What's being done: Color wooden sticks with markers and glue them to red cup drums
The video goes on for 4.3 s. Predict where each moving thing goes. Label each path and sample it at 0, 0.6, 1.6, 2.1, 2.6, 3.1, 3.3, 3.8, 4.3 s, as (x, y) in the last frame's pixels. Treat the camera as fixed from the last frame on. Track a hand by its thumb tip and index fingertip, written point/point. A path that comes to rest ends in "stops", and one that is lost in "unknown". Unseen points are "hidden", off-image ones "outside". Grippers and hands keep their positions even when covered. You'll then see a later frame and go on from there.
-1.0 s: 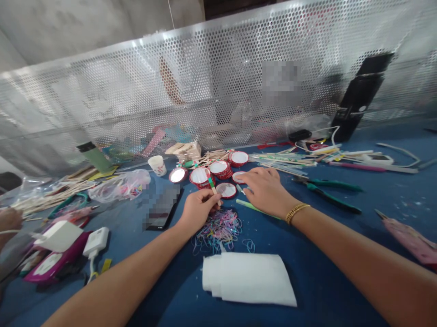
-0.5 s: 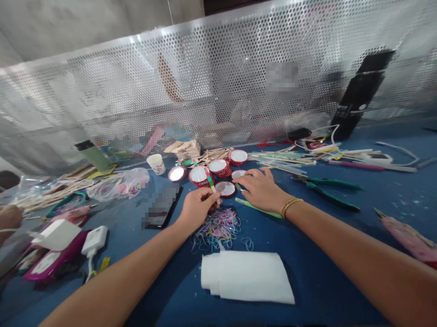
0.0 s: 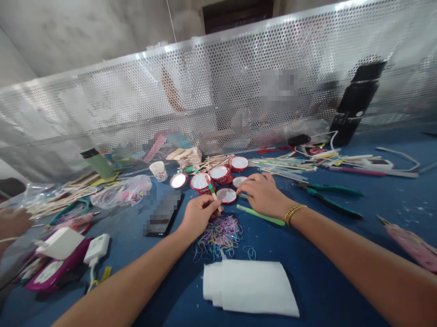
wooden craft stick with green and red stripes: (212, 191) (213, 191) (221, 196) (220, 196) (218, 195) (217, 197) (215, 195) (222, 202) (214, 204)
thin plain wooden stick: hidden hidden hidden hidden hidden hidden (264, 158) (261, 171) (254, 180)
left hand: (224, 200)/(221, 209) (224, 199)/(222, 209) (231, 204)/(224, 210) (228, 205)/(223, 211) (226, 204)/(220, 213) (225, 207)/(219, 206) (222, 201)/(218, 209) (231, 209)/(229, 215) (217, 211)/(217, 211)
right hand: (250, 195)/(238, 195) (262, 199)/(267, 202) (298, 167)/(293, 171) (292, 174)/(285, 176) (282, 171)/(278, 174) (277, 170)/(276, 173) (267, 164)/(266, 162) (258, 167)/(262, 169) (253, 174)/(255, 171)

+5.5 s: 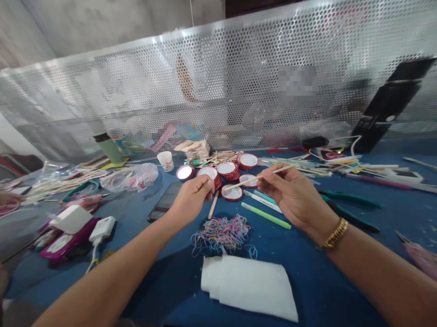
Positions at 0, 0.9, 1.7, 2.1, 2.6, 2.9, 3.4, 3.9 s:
thin plain wooden stick: (259, 177) (260, 180) (257, 184) (258, 184) (256, 189) (256, 188) (248, 196) (245, 202)
left hand: (213, 181)/(213, 197) (206, 208)/(203, 213) (231, 207)/(231, 213) (228, 206)/(229, 218) (227, 199)/(222, 212) (232, 196)/(226, 214) (245, 217)/(243, 223) (240, 221)/(236, 225)
right hand: (263, 170)/(269, 174) (260, 174)/(267, 176) (256, 177)/(263, 179) (254, 177)/(262, 179) (255, 178)/(256, 178) (256, 178)/(256, 178) (242, 190)/(244, 186) (245, 187)/(252, 176)

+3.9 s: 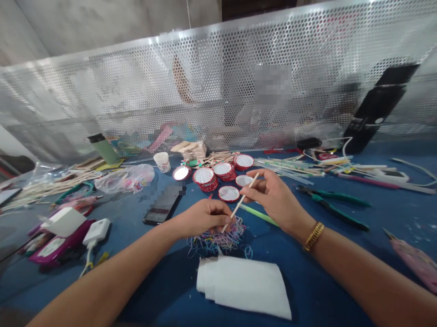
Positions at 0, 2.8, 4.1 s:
thin plain wooden stick: (240, 203) (210, 200) (217, 176)
green-handled cutting pliers: (328, 201) hidden (239, 182)
left hand: (235, 222)/(231, 226) (227, 200)/(222, 215) (228, 194)/(225, 201)

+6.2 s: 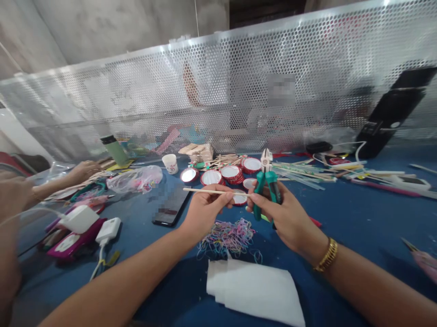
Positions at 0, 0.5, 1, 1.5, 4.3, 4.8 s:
thin plain wooden stick: (217, 192) (214, 193) (188, 183) (194, 186) (294, 184) (294, 184)
green-handled cutting pliers: (266, 183) (265, 183) (249, 198) (242, 200) (337, 204) (326, 210)
left hand: (235, 192)/(233, 196) (238, 193)/(232, 202) (210, 174)/(207, 183) (215, 178)/(212, 186) (219, 181)/(220, 183) (213, 176)/(215, 177)
right hand: (249, 192)/(253, 186) (246, 196)/(252, 187) (241, 212)/(239, 196) (237, 217)/(234, 197) (322, 193)/(340, 209) (321, 162)/(338, 170)

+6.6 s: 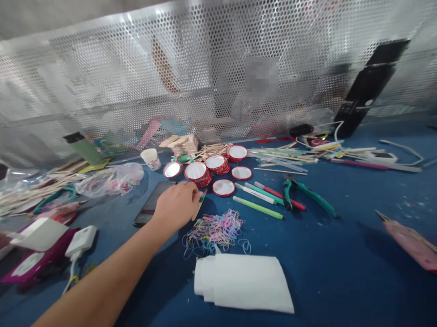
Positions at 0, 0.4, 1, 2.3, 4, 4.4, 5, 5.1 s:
wooden craft stick with green and red stripes: (200, 204) (204, 200) (200, 193) (195, 193) stops
pink hot glue gun: (414, 243) (363, 231) (301, 215) (250, 205) stops
left hand: (200, 192)/(196, 197) (196, 203)/(198, 204) (204, 191)/(204, 194) (195, 174)/(200, 183) stops

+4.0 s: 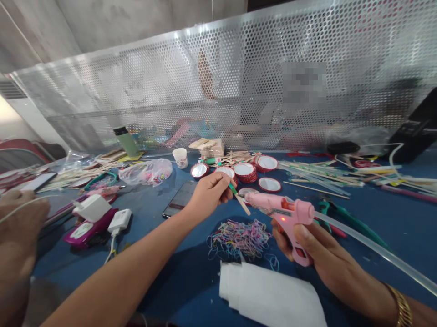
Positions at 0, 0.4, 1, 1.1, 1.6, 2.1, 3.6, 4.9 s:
right hand: (291, 225)/(283, 249) (292, 225)/(286, 248) (292, 224)/(287, 251) (293, 225)/(286, 250) (292, 224)/(291, 254) (293, 226)/(290, 255) (292, 224)/(293, 254) (291, 226)/(296, 256)

